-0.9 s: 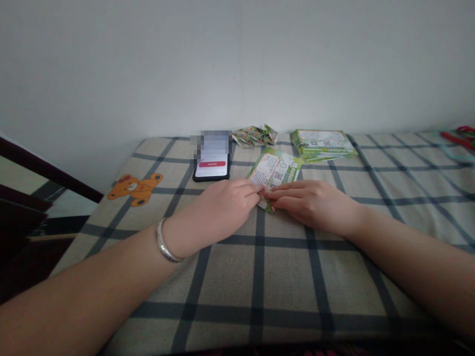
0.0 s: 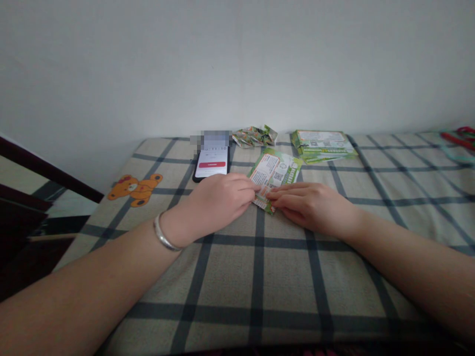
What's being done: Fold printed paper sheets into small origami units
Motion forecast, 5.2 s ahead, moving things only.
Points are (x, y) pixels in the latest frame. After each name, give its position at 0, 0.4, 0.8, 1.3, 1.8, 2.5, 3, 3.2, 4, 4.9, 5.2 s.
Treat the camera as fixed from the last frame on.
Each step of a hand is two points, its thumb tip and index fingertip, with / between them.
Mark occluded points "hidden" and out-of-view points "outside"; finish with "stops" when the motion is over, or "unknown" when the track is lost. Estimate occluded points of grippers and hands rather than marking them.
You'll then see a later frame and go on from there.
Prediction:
left hand: (253, 200)/(255, 200) (244, 207)/(252, 205) (251, 210)/(253, 205) (258, 207)/(262, 197) (261, 204)/(257, 196) (260, 201)/(255, 198) (254, 199)/(252, 201) (253, 200)/(251, 203) (250, 195)/(248, 198) (259, 201)/(252, 207) (260, 202)/(255, 206)
right hand: (281, 209)/(268, 207) (284, 209)/(270, 210) (284, 207)/(277, 205) (284, 204)/(279, 208) (281, 202)/(277, 198) (281, 199)/(286, 203) (282, 201)/(283, 200) (282, 199)/(284, 202) (281, 195)/(291, 201) (272, 197)/(287, 203) (275, 200)/(280, 203)

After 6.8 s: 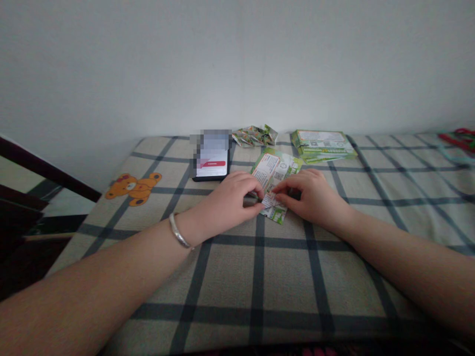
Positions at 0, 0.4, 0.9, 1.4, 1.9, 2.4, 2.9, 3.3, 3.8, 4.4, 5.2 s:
left hand: (263, 204)/(262, 201) (264, 207)/(262, 209) (264, 212)/(270, 205) (257, 216)/(267, 213) (259, 214)/(265, 211) (256, 213)/(264, 213) (256, 213)/(266, 215) (255, 214)/(262, 217) (258, 211)/(262, 214) (262, 209)/(274, 192) (266, 214)/(277, 188)
right hand: (278, 196)/(274, 195) (278, 196)/(276, 195) (277, 198)/(280, 201) (280, 201)/(279, 201) (282, 208)/(275, 211) (293, 206)/(288, 210) (298, 206)/(289, 210) (302, 200)/(295, 207) (305, 199)/(290, 205) (289, 206)/(286, 198) (285, 205)/(284, 200)

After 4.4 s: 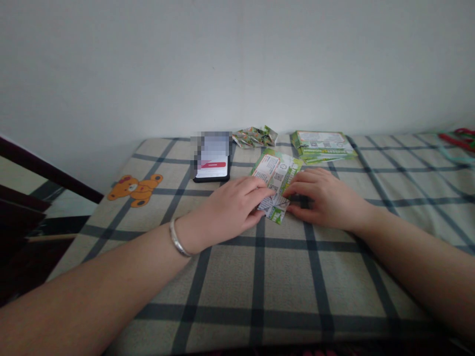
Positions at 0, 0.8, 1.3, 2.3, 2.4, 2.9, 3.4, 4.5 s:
left hand: (261, 211)/(273, 195) (265, 216)/(276, 190) (269, 204)/(278, 195) (262, 202)/(267, 205) (261, 202)/(268, 207) (259, 202)/(268, 211) (265, 219)/(264, 206) (263, 209)/(256, 211)
right hand: (288, 208)/(285, 200) (283, 207)/(283, 201) (289, 198)/(291, 202) (284, 215)/(278, 216) (283, 216)/(278, 218) (292, 200)/(276, 193) (294, 205)/(276, 202) (285, 209)/(279, 209)

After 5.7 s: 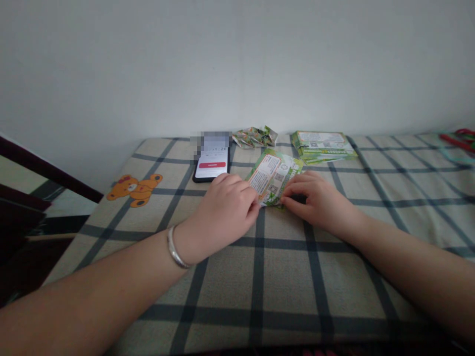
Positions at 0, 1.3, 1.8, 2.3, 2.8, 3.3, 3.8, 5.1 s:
left hand: (260, 203)/(252, 207) (262, 198)/(261, 200) (266, 203)/(264, 203) (262, 201)/(262, 197) (264, 202)/(261, 200) (264, 203)/(263, 203) (261, 202)/(261, 199) (258, 213)/(260, 213)
right hand: (282, 199)/(285, 207) (280, 198)/(282, 204) (282, 200)/(284, 203) (278, 199)/(277, 202) (277, 198)/(272, 196) (278, 198)/(276, 200) (280, 208)/(274, 212) (287, 208)/(279, 211)

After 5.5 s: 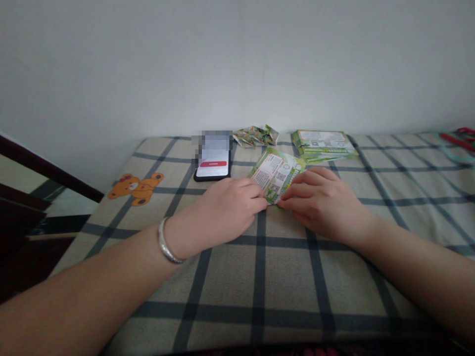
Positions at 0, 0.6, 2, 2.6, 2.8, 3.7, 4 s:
left hand: (256, 210)/(261, 211) (256, 210)/(260, 210) (254, 208)/(261, 206) (259, 210)/(265, 208) (259, 206)/(259, 207) (265, 201)/(269, 195) (266, 199)/(268, 192)
right hand: (289, 208)/(281, 209) (289, 204)/(286, 208) (298, 202)/(288, 207) (297, 203)/(285, 209) (291, 203)/(279, 202) (283, 201)/(276, 197) (283, 201)/(277, 199)

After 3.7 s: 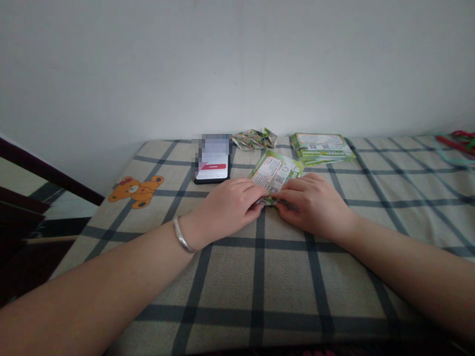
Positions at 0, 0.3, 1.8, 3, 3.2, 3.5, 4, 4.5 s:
left hand: (262, 204)/(266, 198) (264, 202)/(266, 195) (262, 196)/(267, 193) (266, 204)/(272, 187) (266, 202)/(272, 188) (264, 202)/(276, 193) (264, 205)/(272, 201) (261, 206)/(268, 205)

